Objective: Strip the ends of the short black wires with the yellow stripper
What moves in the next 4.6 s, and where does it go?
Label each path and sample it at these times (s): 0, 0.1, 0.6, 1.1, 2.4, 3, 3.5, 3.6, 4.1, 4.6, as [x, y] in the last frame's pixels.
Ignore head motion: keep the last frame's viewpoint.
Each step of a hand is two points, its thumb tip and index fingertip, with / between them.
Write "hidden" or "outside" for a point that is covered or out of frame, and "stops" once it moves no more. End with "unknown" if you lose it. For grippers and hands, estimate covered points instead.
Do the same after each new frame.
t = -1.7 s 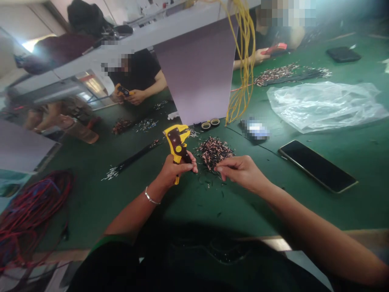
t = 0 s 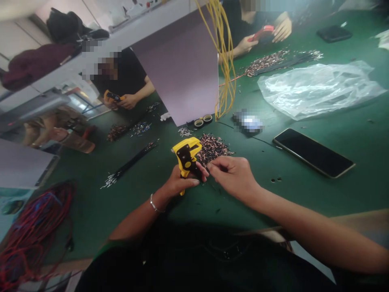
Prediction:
short black wire: [207, 166] [206, 166] [203, 168] [200, 170] [211, 155] [211, 157] [208, 156] [210, 155] stops
left hand: [200, 184]/[203, 170] [201, 185]/[203, 171] [203, 184]/[203, 170] [204, 182]/[203, 173] [193, 190]/[198, 186] [196, 191]/[199, 186] [199, 185]/[194, 183] [199, 185]/[194, 183] [193, 190]/[202, 181] [190, 192]/[201, 181]
right hand: [211, 165]/[212, 181] [210, 166]/[211, 180] [207, 170]/[215, 182] [205, 173]/[211, 184] [213, 156]/[210, 161] [212, 158]/[210, 165] [211, 157]/[208, 160] [212, 156]/[208, 159] [214, 154]/[211, 156] [217, 156]/[212, 158]

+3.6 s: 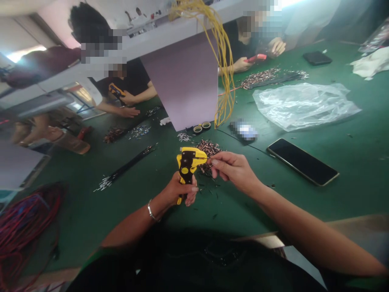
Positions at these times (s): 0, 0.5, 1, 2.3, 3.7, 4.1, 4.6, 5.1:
left hand: [198, 189]/[193, 187] [192, 194]/[201, 186] [189, 196]/[199, 186] [193, 198]/[200, 191] [194, 196]/[198, 189] stops

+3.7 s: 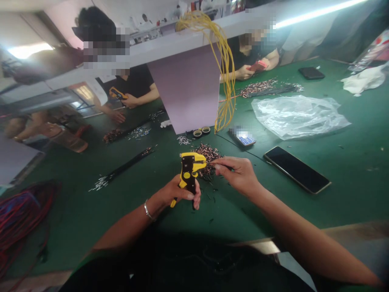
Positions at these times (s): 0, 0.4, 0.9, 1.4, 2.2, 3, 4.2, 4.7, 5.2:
yellow and black wire stripper: [188, 172] [188, 173] [189, 173] [189, 173] [189, 173] [186, 166] [179, 158] [180, 164] [188, 168]
short black wire: [211, 164] [210, 164] [211, 165] [211, 165] [210, 165] [214, 165] [210, 171] [208, 169] [205, 177]
left hand: [193, 199]/[197, 193] [193, 199]/[198, 193] [195, 199]/[198, 193] [196, 198]/[197, 194] [198, 197]/[196, 194] [193, 190]/[194, 186] [189, 181]/[190, 174] [188, 191]/[195, 180] [199, 191]/[201, 179]
right hand: [216, 165]/[208, 167] [216, 166]/[207, 167] [217, 166]/[207, 168] [216, 166]/[207, 168] [215, 166]/[208, 169] [216, 166]/[210, 169] [211, 172]/[208, 178] [211, 171]/[207, 177] [202, 176]/[206, 185]

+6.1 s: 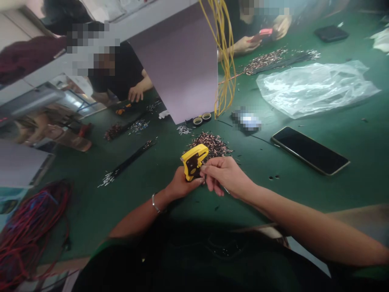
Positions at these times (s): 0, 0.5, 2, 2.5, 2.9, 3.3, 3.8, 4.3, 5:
short black wire: [203, 167] [201, 167] [210, 155] [210, 155] [210, 154] stops
left hand: [206, 181]/[204, 177] [203, 175]/[196, 179] [193, 190]/[198, 184] [193, 192]/[200, 184] [193, 190]/[200, 184] [195, 190]/[200, 184] [198, 188]/[199, 183] [201, 187]/[198, 184] [202, 184]/[197, 180]
right hand: [200, 170]/[204, 178] [200, 169]/[203, 177] [214, 157]/[210, 161] [215, 157]/[211, 160] [215, 156]/[209, 160] [216, 157]/[210, 160] [216, 156]/[208, 159] stops

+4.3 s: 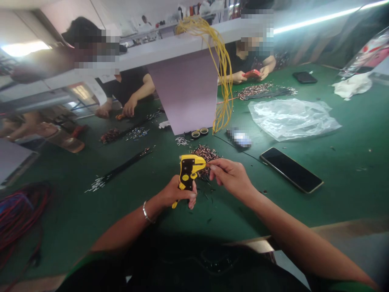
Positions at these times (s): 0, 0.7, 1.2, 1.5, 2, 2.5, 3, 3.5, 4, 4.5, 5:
yellow and black wire stripper: [187, 174] [187, 170] [175, 159] [177, 157] [173, 157] [178, 163] [184, 168] [186, 170] [186, 173] [182, 173] [182, 174]
short black wire: [208, 165] [208, 164] [207, 168] [202, 174] [204, 172] [207, 163] [205, 169] [195, 176] [196, 179] [193, 180] [193, 183]
left hand: [197, 197]/[194, 194] [198, 194]/[193, 190] [188, 180]/[188, 174] [191, 176]/[190, 172] [185, 177]/[185, 172] [185, 187]/[192, 176] [192, 193]/[198, 180] [194, 196]/[196, 185] [195, 198]/[195, 188] [191, 203]/[191, 192] [191, 206]/[192, 193]
right hand: [213, 167]/[206, 169] [212, 166]/[208, 169] [210, 170]/[204, 172] [206, 175]/[200, 177] [206, 173]/[201, 175] [211, 168]/[206, 165] [209, 172]/[204, 173] [199, 183]/[196, 184] [198, 186]/[194, 184] [194, 192]/[191, 189] [196, 196]/[190, 193]

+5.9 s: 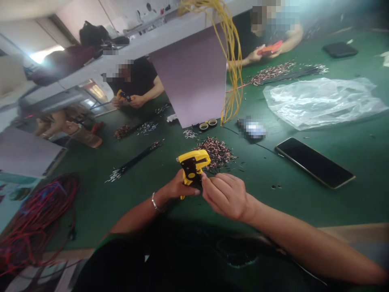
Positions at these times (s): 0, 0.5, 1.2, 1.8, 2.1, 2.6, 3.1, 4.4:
short black wire: [201, 174] [203, 175] [205, 176] [203, 175] [202, 175] [206, 170] [219, 157] [214, 158]
left hand: [202, 194]/[205, 181] [202, 196]/[206, 183] [206, 195]/[206, 185] [208, 194]/[204, 188] [208, 190]/[202, 188] [206, 182]/[198, 184] [196, 188]/[200, 182] [204, 190]/[201, 187]
right hand: [206, 185]/[201, 184] [205, 187]/[200, 182] [206, 186]/[200, 180] [205, 185]/[201, 180] [205, 184]/[201, 181] [207, 175]/[202, 177] [220, 157]/[220, 164] [216, 159]/[217, 164]

